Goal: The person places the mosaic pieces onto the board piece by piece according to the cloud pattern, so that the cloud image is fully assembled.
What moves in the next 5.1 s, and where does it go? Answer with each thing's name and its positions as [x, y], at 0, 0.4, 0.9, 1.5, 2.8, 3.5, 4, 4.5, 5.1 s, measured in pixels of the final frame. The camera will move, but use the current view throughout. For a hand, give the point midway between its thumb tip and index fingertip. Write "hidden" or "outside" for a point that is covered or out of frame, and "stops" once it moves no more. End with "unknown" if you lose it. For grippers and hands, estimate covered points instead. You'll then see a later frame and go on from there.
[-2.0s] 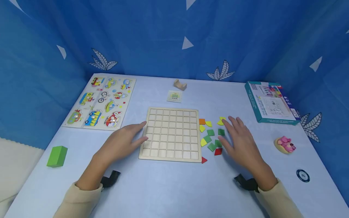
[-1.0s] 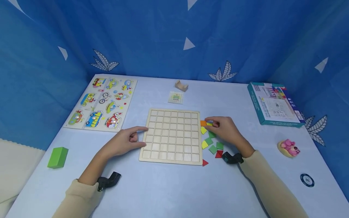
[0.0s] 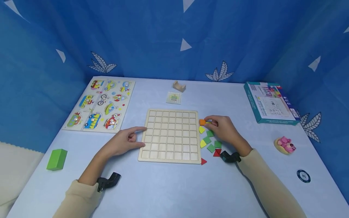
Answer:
orange square tile: [202, 122] [199, 120] [180, 120] [172, 120] stops
right hand: [204, 124] [201, 122] [181, 121] [174, 120] [191, 117] [228, 119] [225, 120] [224, 116] [220, 118]

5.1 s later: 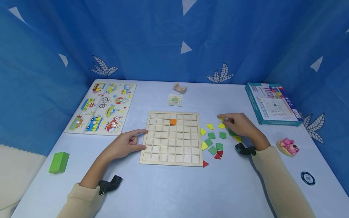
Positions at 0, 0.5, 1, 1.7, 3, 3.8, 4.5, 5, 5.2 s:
yellow quarter-circle tile: [222, 119] [226, 117] [227, 118] [211, 118] [181, 122] stops
right hand: [221, 120] [226, 118] [228, 120] [212, 120] [181, 125] [180, 124] [197, 118] [220, 124] [222, 127]

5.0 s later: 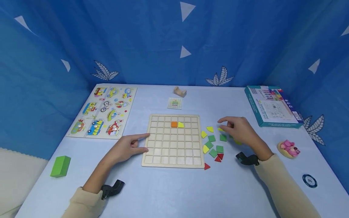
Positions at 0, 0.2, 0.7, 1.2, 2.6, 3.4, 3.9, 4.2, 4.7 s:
yellow quarter-circle tile: [221, 129] [221, 129] [222, 128] [221, 129] [214, 127] [188, 130] stops
right hand: [219, 126] [221, 129] [222, 130] [219, 131] [214, 130] [188, 133] [188, 132] [188, 132] [193, 129]

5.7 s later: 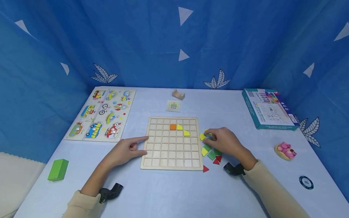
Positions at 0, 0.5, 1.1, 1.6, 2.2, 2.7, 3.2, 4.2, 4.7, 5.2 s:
yellow quarter-circle tile: [202, 137] [202, 136] [204, 136] [198, 140] [187, 142] stops
right hand: [204, 140] [202, 139] [203, 139] [197, 143] [186, 145] [185, 143] [185, 144] [187, 141] [203, 128] [211, 130]

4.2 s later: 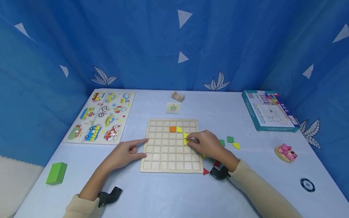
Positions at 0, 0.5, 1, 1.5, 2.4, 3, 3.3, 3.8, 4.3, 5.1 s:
yellow quarter-circle tile: [208, 133] [208, 133] [208, 133] [207, 131] [206, 131] [195, 127] [181, 128] [167, 128] stops
right hand: [186, 143] [203, 130] [211, 132] [208, 133] [208, 132] [197, 129] [182, 130] [168, 130] [166, 130] [188, 129]

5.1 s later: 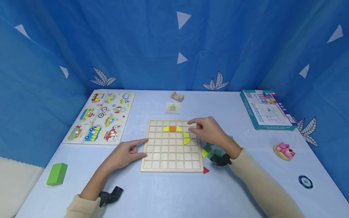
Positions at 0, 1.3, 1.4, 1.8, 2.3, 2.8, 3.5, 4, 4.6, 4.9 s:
yellow quarter-circle tile: hidden [235, 144] [235, 144] [236, 144] [232, 147] [232, 148] [227, 144] [205, 141] [172, 135] [162, 135]
right hand: [188, 129] [239, 147] [239, 148] [239, 148] [234, 151] [233, 150] [230, 147] [206, 143] [172, 137] [162, 136]

